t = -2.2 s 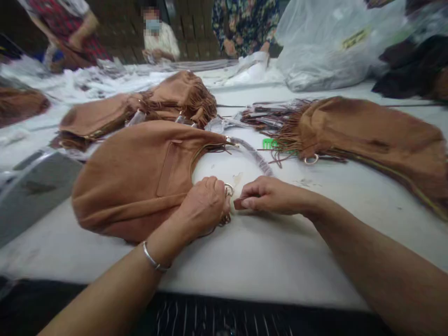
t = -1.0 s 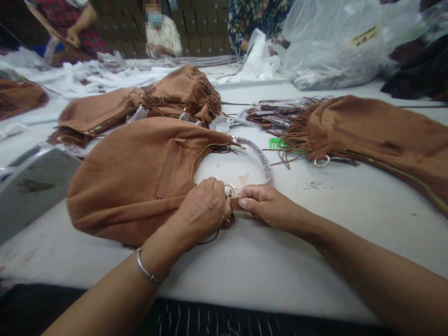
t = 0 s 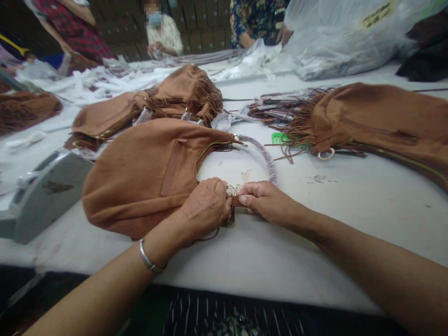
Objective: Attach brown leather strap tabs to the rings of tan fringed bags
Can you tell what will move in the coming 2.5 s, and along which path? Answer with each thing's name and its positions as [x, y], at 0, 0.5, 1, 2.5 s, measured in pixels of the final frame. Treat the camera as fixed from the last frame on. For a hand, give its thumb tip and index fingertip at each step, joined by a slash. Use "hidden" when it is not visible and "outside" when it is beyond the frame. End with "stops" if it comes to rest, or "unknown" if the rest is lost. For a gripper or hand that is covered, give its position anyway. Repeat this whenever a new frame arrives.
tan suede bag with back pocket: [143, 175] [138, 176] [135, 178] [136, 181]
plastic-wrapped leather strap: [266, 157] [259, 153] [254, 151] [263, 141]
left hand: [226, 197]/[225, 196] [228, 197]/[226, 196] [227, 190]/[224, 190] [232, 204]/[233, 200]
right hand: [241, 201]/[242, 206] [241, 197]/[245, 200] [237, 186]/[239, 192] [234, 187]/[236, 194]

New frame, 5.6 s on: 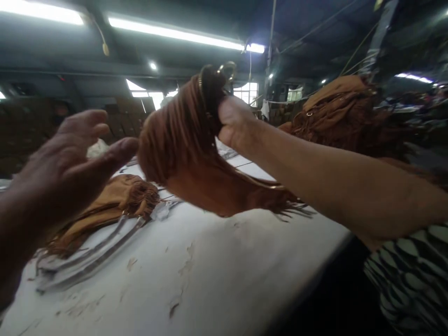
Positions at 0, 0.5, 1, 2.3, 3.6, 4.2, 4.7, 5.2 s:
tan fringed suede bag: hidden [187, 266] [177, 245] [136, 290] [160, 303] [160, 301] outside outside
plastic-wrapped leather strap: hidden hidden [236, 182] [270, 233] [223, 233] [225, 235] [236, 242] [239, 249]

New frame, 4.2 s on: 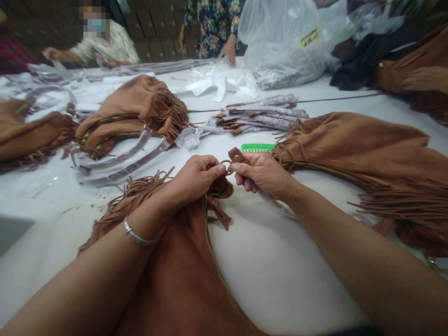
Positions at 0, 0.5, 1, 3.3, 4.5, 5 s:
tan fringed suede bag: [171, 275] outside outside hidden [167, 317] [173, 290]
plastic-wrapped leather strap: [283, 205] [300, 223] [296, 230] [295, 212] [308, 227] [296, 221]
left hand: [232, 168]/[225, 179] [245, 195]/[232, 194] [233, 205]/[227, 192] unknown
right hand: [230, 167]/[235, 171] [240, 182]/[245, 193] [237, 180]/[241, 189] [231, 175]/[233, 172] [239, 173]/[251, 175] [234, 175]/[247, 176]

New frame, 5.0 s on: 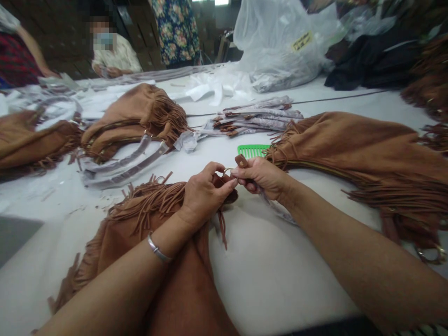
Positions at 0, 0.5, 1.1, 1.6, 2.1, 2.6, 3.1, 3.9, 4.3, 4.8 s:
tan fringed suede bag: [171, 280] [174, 273] [178, 247] [180, 249] [179, 257] [176, 268] [173, 265] [173, 263] [175, 259] [176, 255]
plastic-wrapped leather strap: [286, 215] [314, 202] [312, 191] [314, 195] [292, 206] [284, 189] [306, 198] [277, 185] [274, 184] [275, 181]
left hand: [235, 182]/[225, 173] [225, 170]/[229, 181] [230, 169]/[241, 185] [224, 165]/[240, 182] [228, 167]/[239, 181] [231, 171]/[237, 190] [235, 171]/[236, 184] [233, 175]/[234, 193] [234, 173]/[235, 189] [234, 172]/[235, 186]
right hand: [227, 173]/[241, 175] [233, 174]/[236, 173] [235, 170]/[235, 171] [244, 158]/[241, 163] [232, 170]/[240, 166] [233, 172]/[238, 169] [245, 165]/[246, 164] [241, 173]/[239, 174] [242, 172]/[240, 171] [242, 170]/[241, 170]

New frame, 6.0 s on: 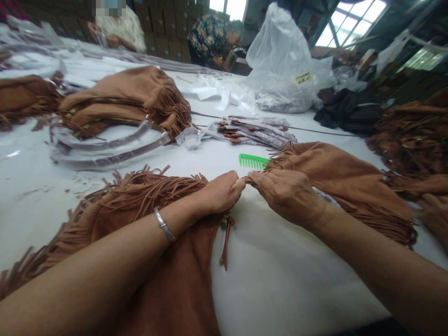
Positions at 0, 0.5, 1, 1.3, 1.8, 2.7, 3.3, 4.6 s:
tan fringed suede bag: [165, 275] [168, 276] [167, 272] [175, 260] [181, 253] [180, 257] [177, 258] [184, 254]
plastic-wrapped leather strap: [323, 196] [303, 198] [306, 208] [310, 193] [320, 207] [306, 189] [302, 195] [326, 207]
left hand: [244, 179]/[238, 190] [247, 181]/[238, 188] [247, 181]/[241, 191] [248, 182]/[243, 184] [248, 175]/[242, 180] [237, 170]/[245, 181] [247, 175]/[250, 192] [249, 193]/[252, 195]
right hand: [254, 184]/[251, 178] [259, 179]/[256, 181] [249, 185]/[248, 189] [252, 181]/[251, 185] [260, 168]/[254, 175] [251, 178]/[247, 184] [254, 180]/[250, 180] [259, 190]/[251, 188]

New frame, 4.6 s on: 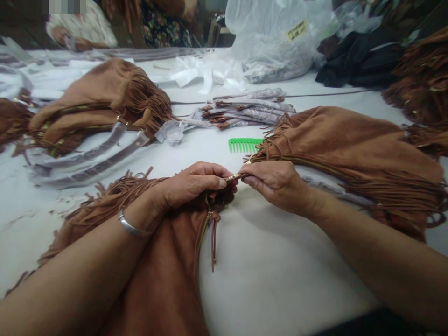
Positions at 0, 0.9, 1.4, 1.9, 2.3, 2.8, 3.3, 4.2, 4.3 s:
tan fringed suede bag: [158, 266] [162, 263] [150, 276] [152, 278] [158, 283] [154, 274] [157, 269] [155, 276] [155, 278]
plastic-wrapped leather strap: [326, 185] [307, 177] [296, 168] [314, 177] [339, 188] [298, 188] [318, 219] [292, 194] [293, 194]
left hand: [230, 184]/[237, 185] [228, 171]/[219, 184] [233, 183]/[220, 191] [236, 184]/[235, 192] [233, 180]/[234, 189] [233, 172]/[229, 185] [235, 173]/[228, 185] [230, 178]/[233, 183] [231, 177]/[233, 183]
right hand: [245, 178]/[239, 176] [238, 171]/[231, 173] [244, 174]/[237, 175] unknown

